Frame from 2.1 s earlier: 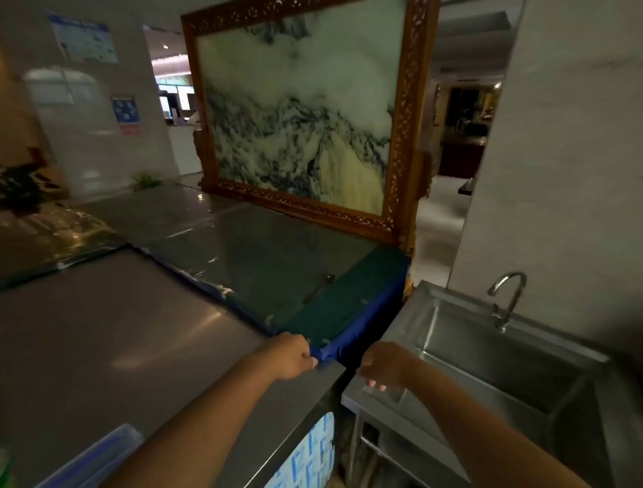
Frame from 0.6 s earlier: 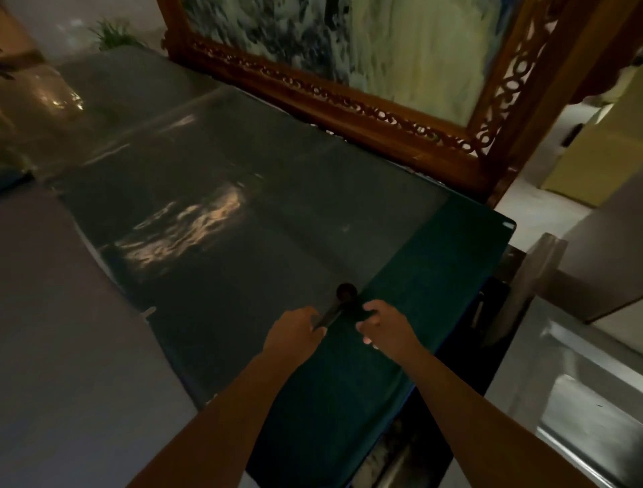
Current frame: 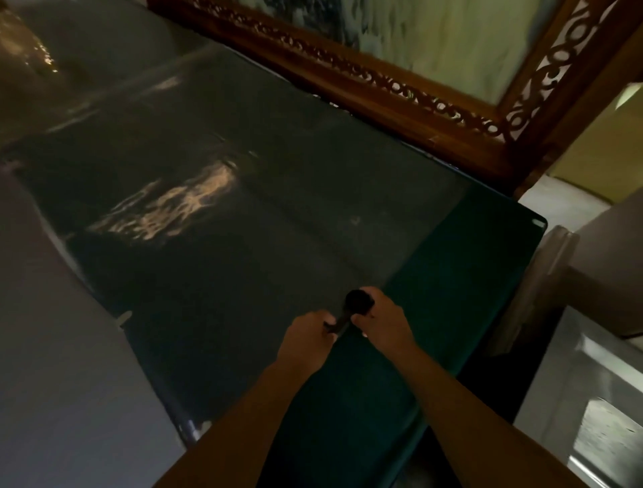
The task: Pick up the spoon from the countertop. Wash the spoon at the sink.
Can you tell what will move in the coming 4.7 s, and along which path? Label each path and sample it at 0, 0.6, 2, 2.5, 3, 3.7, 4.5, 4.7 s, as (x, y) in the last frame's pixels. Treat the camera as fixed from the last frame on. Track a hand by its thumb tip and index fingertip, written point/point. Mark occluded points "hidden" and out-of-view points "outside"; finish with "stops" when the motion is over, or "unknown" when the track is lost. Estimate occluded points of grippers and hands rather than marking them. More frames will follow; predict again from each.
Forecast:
dark long-handled measuring spoon: (343, 320) (375, 356) outside outside outside outside outside outside
left hand: (334, 330)/(333, 322) (373, 348)/(367, 355) outside outside outside outside outside outside
right hand: (353, 317)/(359, 294) (388, 358)/(395, 335) outside outside outside outside outside outside

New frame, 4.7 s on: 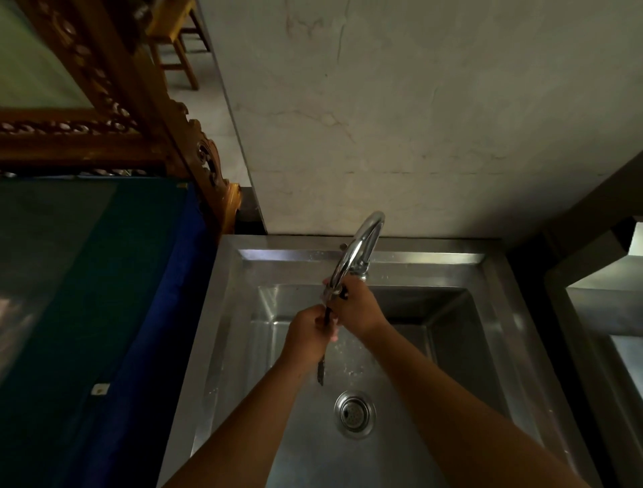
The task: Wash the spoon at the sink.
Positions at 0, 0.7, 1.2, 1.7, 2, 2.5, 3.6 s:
dark long-handled measuring spoon: (328, 322) (326, 321) (341, 298) (359, 296) (349, 295) (320, 308) (313, 306)
left hand: (332, 323)/(339, 330) (333, 312)/(345, 316) (319, 313)/(329, 315) (327, 313)/(324, 319) (337, 300)/(336, 307) (322, 311)/(328, 333) (309, 309)/(310, 322)
right hand: (323, 294)/(324, 286) (321, 293)/(327, 279) (365, 271)/(371, 268) (397, 266)/(398, 267) (370, 271)/(373, 271) (317, 298)/(323, 279) (328, 290)/(323, 299)

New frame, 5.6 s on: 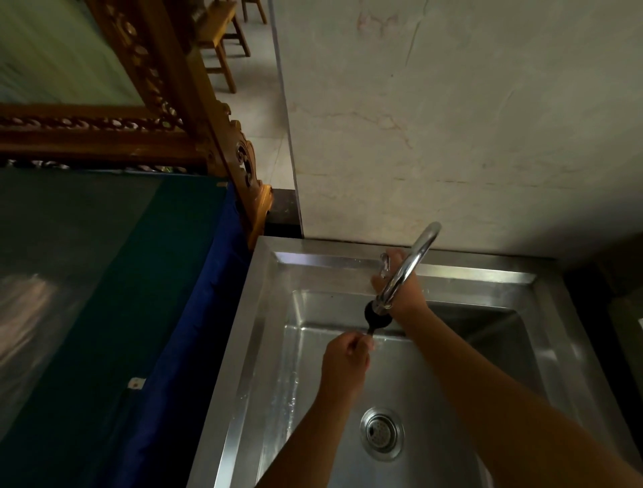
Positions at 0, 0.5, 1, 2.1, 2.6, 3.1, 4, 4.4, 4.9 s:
dark long-handled measuring spoon: (370, 334) (373, 332) (375, 342) outside outside outside outside outside outside
chrome faucet lever: hidden (382, 274) hidden (394, 307) stops
left hand: (367, 340)/(373, 356) (370, 337)/(374, 350) (370, 348)/(375, 361) outside outside outside outside outside outside

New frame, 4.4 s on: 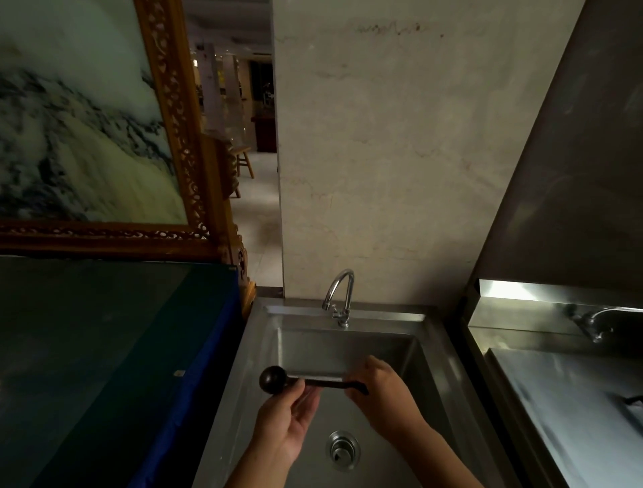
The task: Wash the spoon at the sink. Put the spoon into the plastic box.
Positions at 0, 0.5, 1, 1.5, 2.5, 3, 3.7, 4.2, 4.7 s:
dark long-handled measuring spoon: (313, 382) (295, 387) outside hidden hidden hidden hidden hidden hidden
left hand: (308, 385)/(309, 382) (290, 392)/(291, 387) outside unknown
right hand: (345, 383)/(340, 379) (327, 388)/(326, 385) outside outside unknown

